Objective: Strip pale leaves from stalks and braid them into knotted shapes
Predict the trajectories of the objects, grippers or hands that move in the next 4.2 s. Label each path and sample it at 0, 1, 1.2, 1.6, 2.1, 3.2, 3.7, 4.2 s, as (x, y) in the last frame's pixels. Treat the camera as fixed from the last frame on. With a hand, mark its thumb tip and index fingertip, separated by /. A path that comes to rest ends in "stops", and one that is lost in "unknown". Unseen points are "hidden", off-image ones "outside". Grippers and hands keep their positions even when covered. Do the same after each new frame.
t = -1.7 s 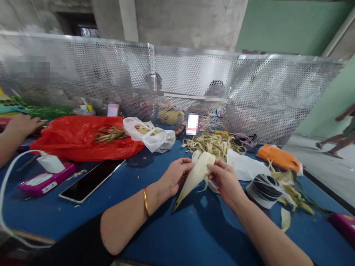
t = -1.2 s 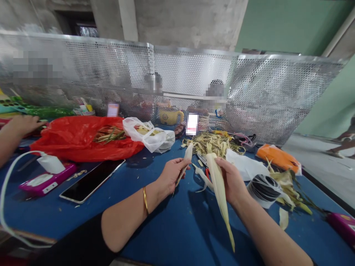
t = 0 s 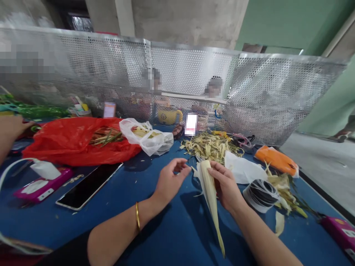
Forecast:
long pale husk leaf: (211, 199) (190, 168) (154, 173) (147, 172) stops
bunch of pale husk strips: hidden (186, 213) (185, 214) (183, 213) (180, 202) (185, 191) (179, 197) (184, 200)
left hand: (189, 168)/(186, 163) (194, 181)/(193, 187) (195, 180)/(192, 187) (199, 183)/(194, 191) (198, 188)/(196, 193) (195, 182)/(190, 186) (198, 185)/(191, 194) (198, 182)/(199, 194)
right hand: (207, 169)/(205, 165) (205, 154)/(210, 156) (170, 160)/(174, 158) (193, 177)/(195, 181) (192, 177)/(194, 182) (201, 169)/(201, 172) (197, 174)/(196, 175) (195, 176)/(197, 175)

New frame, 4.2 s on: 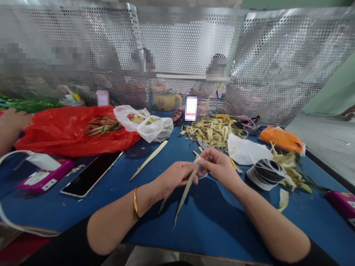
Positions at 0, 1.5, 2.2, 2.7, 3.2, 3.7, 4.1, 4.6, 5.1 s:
long pale husk leaf: (150, 159) (150, 159) (150, 159) (150, 159) (150, 159) (150, 159) (156, 159) (164, 159) (174, 160)
bunch of pale husk strips: (187, 183) (176, 178) (176, 171) (174, 162) (183, 179) (181, 183) (170, 146) (161, 147) (169, 147)
left hand: (201, 165)/(202, 177) (192, 160)/(192, 165) (189, 150)/(189, 157) (178, 144)/(178, 147) (199, 165)/(199, 175) (203, 166)/(195, 178) (168, 151)/(166, 153) (156, 153)/(155, 155) (180, 150)/(178, 152)
right hand: (197, 160)/(200, 159) (206, 162)/(209, 165) (192, 173)/(198, 174) (196, 172)/(204, 183) (201, 155)/(201, 156) (194, 162)/(196, 165) (194, 170)/(186, 161) (188, 171)/(189, 174) (202, 158)/(198, 161)

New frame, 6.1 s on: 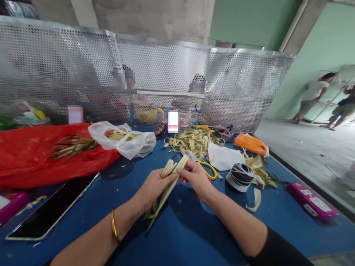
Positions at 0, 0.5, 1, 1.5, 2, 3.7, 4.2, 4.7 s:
long pale husk leaf: (171, 187) (167, 183) (165, 184) (170, 186) (167, 202) hidden hidden (97, 199)
bunch of pale husk strips: (164, 177) (163, 169) (160, 167) (163, 169) (158, 169) (152, 163) (157, 164) (153, 167)
yellowish husk leaf: hidden hidden hidden hidden hidden (262, 170) (268, 154) (177, 162)
left hand: (182, 175)/(179, 180) (177, 169)/(174, 178) (174, 166)/(171, 176) (176, 167)/(172, 179) (176, 169)/(171, 171) (161, 163)/(159, 160) (170, 163)/(168, 174) (169, 159)/(175, 157)
right hand: (175, 169)/(179, 172) (177, 170)/(182, 152) (180, 171)/(179, 151) (178, 170)/(184, 170) (173, 180)/(173, 164) (264, 168)/(265, 172) (269, 143)/(268, 147) (181, 163)/(186, 165)

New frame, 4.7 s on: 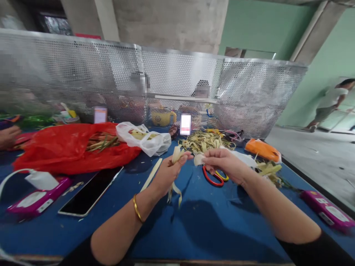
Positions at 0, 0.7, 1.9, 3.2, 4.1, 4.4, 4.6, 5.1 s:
bunch of pale husk strips: (175, 163) (177, 166) (185, 172) (186, 196) (190, 192) (197, 174) (197, 164) (190, 171)
yellowish husk leaf: (200, 159) (193, 170) (257, 204) stops
left hand: (191, 157)/(192, 156) (195, 166)/(191, 171) (198, 165)/(200, 176) (203, 174)/(199, 200) (207, 179)/(199, 190) (200, 173)/(193, 184) (188, 165)/(187, 171) (195, 173)/(199, 181)
right hand: (201, 160)/(204, 163) (202, 161)/(198, 162) (199, 171)/(200, 168) (201, 174)/(199, 166) (205, 170)/(206, 177) (221, 161)/(221, 166) (236, 155)/(234, 160) (194, 195)/(188, 188)

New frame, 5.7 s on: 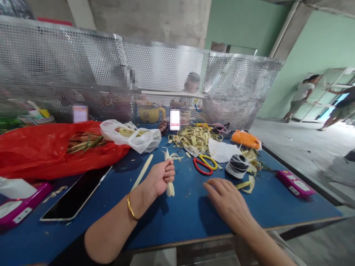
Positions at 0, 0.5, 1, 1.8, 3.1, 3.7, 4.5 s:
bunch of pale husk strips: (169, 176) (174, 178) (181, 177) (192, 175) (174, 181) (175, 186) (174, 183)
yellowish husk leaf: (243, 185) (249, 179) (254, 174) stops
black and white thread spool: (237, 166) (237, 166) (237, 166) (237, 166) (239, 160) (217, 173) (209, 183)
left hand: (172, 161)/(172, 164) (178, 163)/(177, 168) (187, 179)/(184, 181) (193, 175)/(191, 183) (183, 169)/(183, 173) (186, 175)/(186, 179) (185, 168)/(182, 172)
right hand: (209, 192)/(204, 187) (263, 177)/(255, 177) (179, 183)/(173, 164) (196, 172)/(202, 181) (214, 157)/(215, 161) (182, 197)/(182, 199) (227, 189)/(208, 172)

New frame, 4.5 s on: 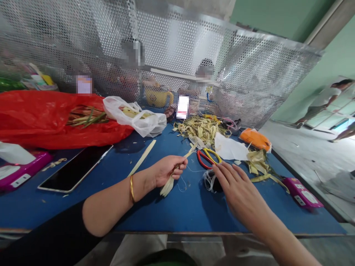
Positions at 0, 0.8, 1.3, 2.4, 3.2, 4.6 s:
bunch of pale husk strips: (175, 174) (176, 164) (170, 159) (169, 163) (171, 163) (182, 169)
black and white thread spool: (214, 181) (240, 166) (244, 165) stops
red and yellow scissors: (206, 156) (206, 156) (206, 156) (227, 170) (221, 182) (213, 176)
left hand: (188, 160)/(185, 164) (187, 153)/(182, 159) (181, 152)/(179, 158) (179, 152)/(180, 157) (183, 153)/(181, 159) (200, 159)/(196, 170)
right hand: (230, 189)/(213, 168) (235, 172)/(240, 159) (248, 167)/(262, 158) (226, 160)/(217, 166) (211, 173)/(212, 183) (196, 156)/(197, 159)

